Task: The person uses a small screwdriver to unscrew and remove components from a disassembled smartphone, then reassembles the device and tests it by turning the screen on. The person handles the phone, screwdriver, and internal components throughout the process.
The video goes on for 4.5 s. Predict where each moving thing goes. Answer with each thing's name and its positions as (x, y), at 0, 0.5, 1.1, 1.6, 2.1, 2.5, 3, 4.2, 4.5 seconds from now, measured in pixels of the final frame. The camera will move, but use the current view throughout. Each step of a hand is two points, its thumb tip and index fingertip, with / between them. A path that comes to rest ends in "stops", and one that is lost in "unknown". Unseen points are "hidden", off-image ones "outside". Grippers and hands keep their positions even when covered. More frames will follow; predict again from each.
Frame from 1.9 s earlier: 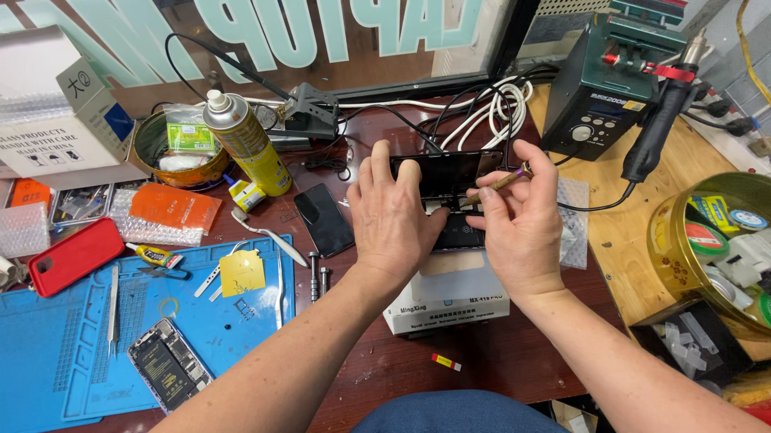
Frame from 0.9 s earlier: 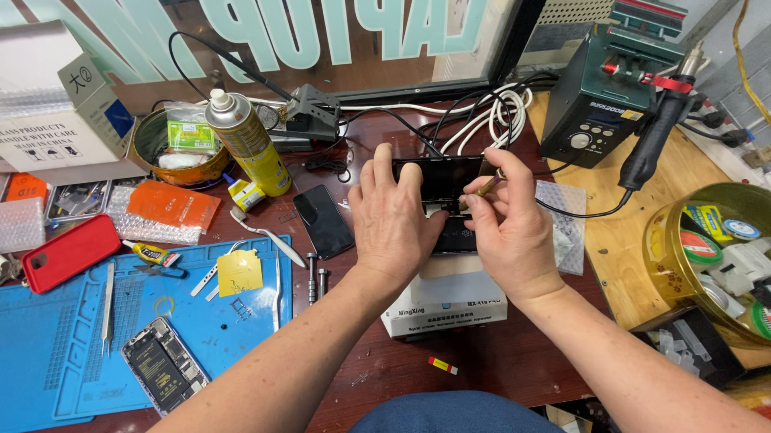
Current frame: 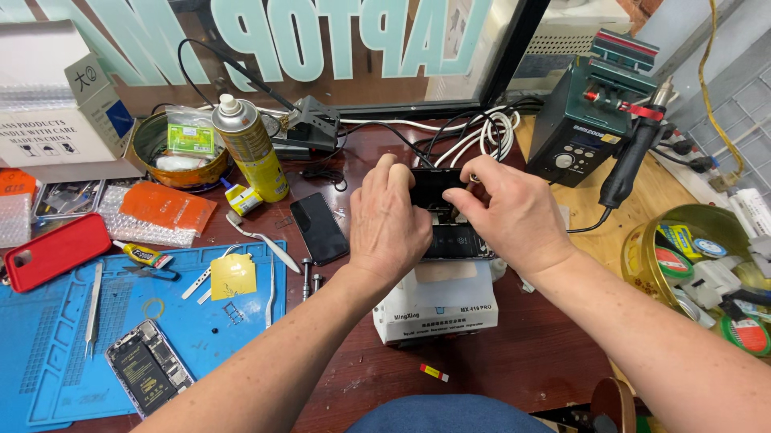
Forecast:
brass precision screwdriver with purple cap: (472, 182) hidden hidden (486, 192) (518, 119) (439, 156) (446, 153) (453, 152) (458, 154)
left hand: (415, 211)/(409, 184) (396, 191)/(395, 150) (395, 180)/(395, 155) (399, 170)/(400, 181) (396, 171)/(401, 192) (399, 166)/(404, 183) stops
right hand: (450, 195)/(468, 179) (459, 199)/(464, 183) (461, 206)/(468, 191) (463, 206)/(481, 172) (499, 112)/(494, 104) (432, 182)/(442, 172) (432, 179)/(444, 173) (440, 176)/(453, 173) (441, 178)/(448, 175)

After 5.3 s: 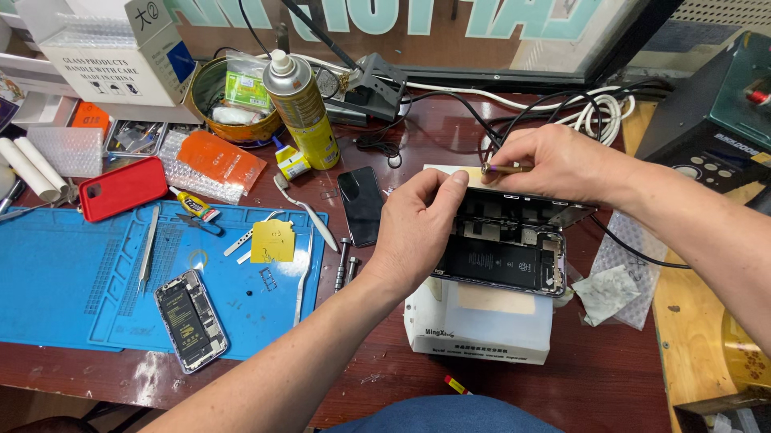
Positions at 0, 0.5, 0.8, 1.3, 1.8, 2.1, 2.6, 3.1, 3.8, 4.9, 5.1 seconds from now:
brass precision screwdriver with purple cap: (511, 168) (512, 168) (520, 149) (517, 164) (514, 174) (507, 164) (509, 167) (560, 116) (518, 139) (538, 134) (537, 133)
left hand: (462, 175)/(465, 199) (462, 175)/(464, 198) (463, 175)/(466, 198) (463, 177)/(465, 202) (464, 176)/(464, 203) (462, 178)/(463, 203) (463, 178)/(464, 201) (461, 178)/(465, 200) (463, 179)/(465, 206) (469, 183)/(466, 182) (468, 184)/(466, 187)
right hand: (503, 189)/(492, 176) (501, 186)/(496, 175) (510, 175)/(499, 168) (501, 188)/(499, 180) (505, 192)/(499, 179) (493, 181)/(495, 176) (496, 184)/(495, 174) (538, 110)/(526, 127) (509, 145)/(512, 114) (521, 136)/(594, 67) (520, 136)/(591, 67)

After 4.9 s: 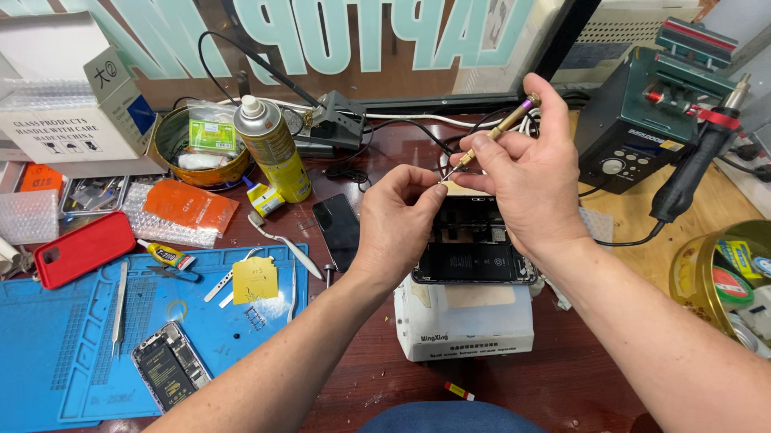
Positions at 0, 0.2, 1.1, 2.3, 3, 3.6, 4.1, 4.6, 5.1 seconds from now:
brass precision screwdriver with purple cap: (492, 136) (491, 135) (489, 137) (550, 236) (542, 236) (538, 234) (512, 230) (506, 222) (514, 221)
right hand: (479, 138)/(524, 79) (478, 139)/(522, 78) (477, 138)/(522, 79) (529, 238)/(582, 201) (523, 236)/(574, 199) (516, 234)/(566, 195) (486, 237)/(524, 197) (486, 230)/(506, 188) (495, 228)/(510, 190)

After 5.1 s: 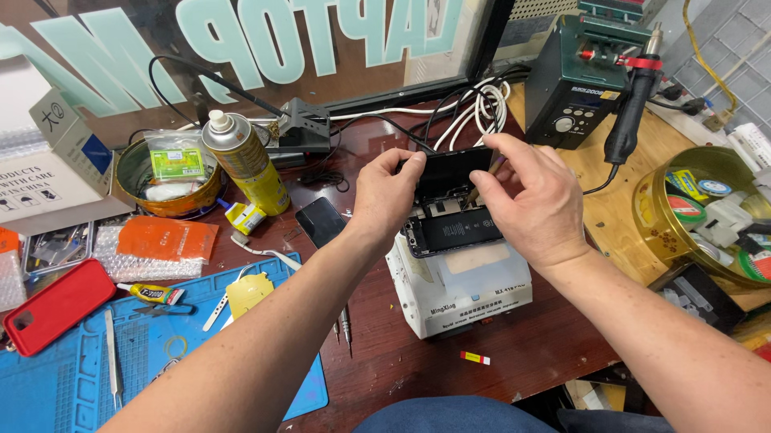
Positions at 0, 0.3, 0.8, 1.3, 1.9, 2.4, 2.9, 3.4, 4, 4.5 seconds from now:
brass precision screwdriver with purple cap: (494, 168) (487, 174) (515, 150) (454, 113) (459, 103) stops
left hand: (421, 155)/(428, 167) (422, 155)/(427, 168) (416, 146)/(427, 169) (421, 151)/(422, 172) (430, 153)/(423, 151) (431, 151)/(427, 156) stops
right hand: (479, 179)/(485, 141) (482, 178)/(486, 142) (498, 156)/(513, 105) (449, 109)/(444, 79) (460, 85)/(472, 56) (451, 94)/(467, 62) (454, 87)/(467, 57) stops

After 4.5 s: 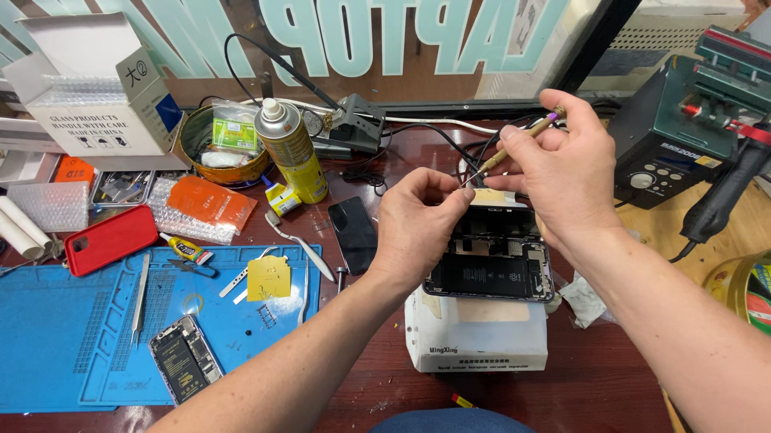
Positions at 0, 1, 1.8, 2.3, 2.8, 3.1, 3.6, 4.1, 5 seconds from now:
brass precision screwdriver with purple cap: (512, 147) (549, 215) (538, 223) (534, 225) (531, 224) (528, 226) (530, 224) (540, 223) (534, 221)
opened smartphone with hinged black screen: (490, 254) (487, 253) (484, 254) (484, 252) (482, 254) (482, 254) (479, 251) (481, 254) (475, 252)
left hand: (467, 189)/(459, 195) (465, 220)/(470, 209) (463, 218)/(469, 209) (463, 218)/(469, 210) (462, 218)/(465, 208) (461, 217)/(465, 207) (458, 215)/(464, 209) (448, 182)/(451, 215) (447, 186)/(449, 214)
right hand: (510, 129)/(538, 93) (545, 222)/(576, 176) (530, 229)/(556, 187) (529, 229)/(555, 187) (525, 230)/(540, 193) (527, 227)/(539, 193) (521, 224)/(532, 196) (533, 219)/(548, 192) (517, 222)/(536, 185)

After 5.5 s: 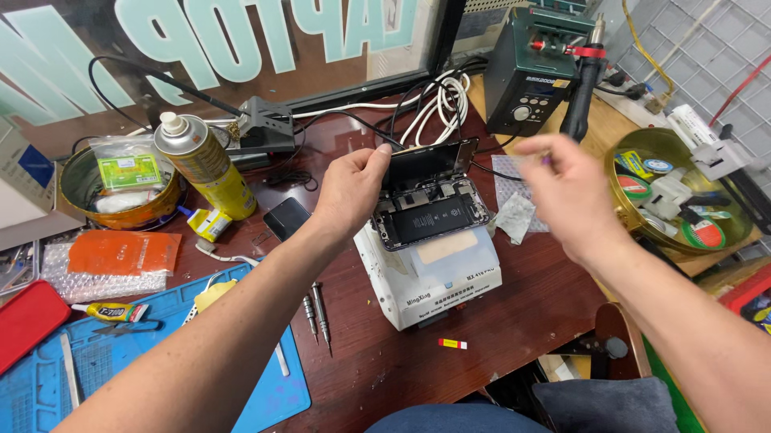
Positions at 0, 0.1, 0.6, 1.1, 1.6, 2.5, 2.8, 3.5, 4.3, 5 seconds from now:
brass precision screwdriver with purple cap: (538, 161) (487, 207) (559, 242) (520, 269) stops
opened smartphone with hinged black screen: (428, 196) (428, 194) (438, 196) (443, 197) (435, 198) (425, 195) (399, 196) (420, 193) (432, 199) (421, 196)
white toothbrush: (231, 257) (231, 257) (231, 257) (231, 257) (231, 257) (231, 257) (231, 257) (221, 261) (504, 263) (505, 216)
left hand: (387, 146)/(392, 177) (386, 146)/(397, 169) (395, 157)/(401, 175) (395, 161)/(401, 180) (392, 159)/(397, 181) (380, 152)/(396, 176) (360, 157)/(378, 176) (375, 149)/(394, 173) (396, 150)/(414, 169) (380, 151)/(396, 171)
right hand: (514, 171)/(516, 147) (479, 215)/(479, 188) (533, 227)/(530, 226) (523, 211)/(522, 203) (471, 182)/(471, 160) (442, 275)/(448, 270) (309, 306)/(311, 301) (246, 297)/(257, 274) (527, 290)/(527, 293) (521, 236)/(521, 230)

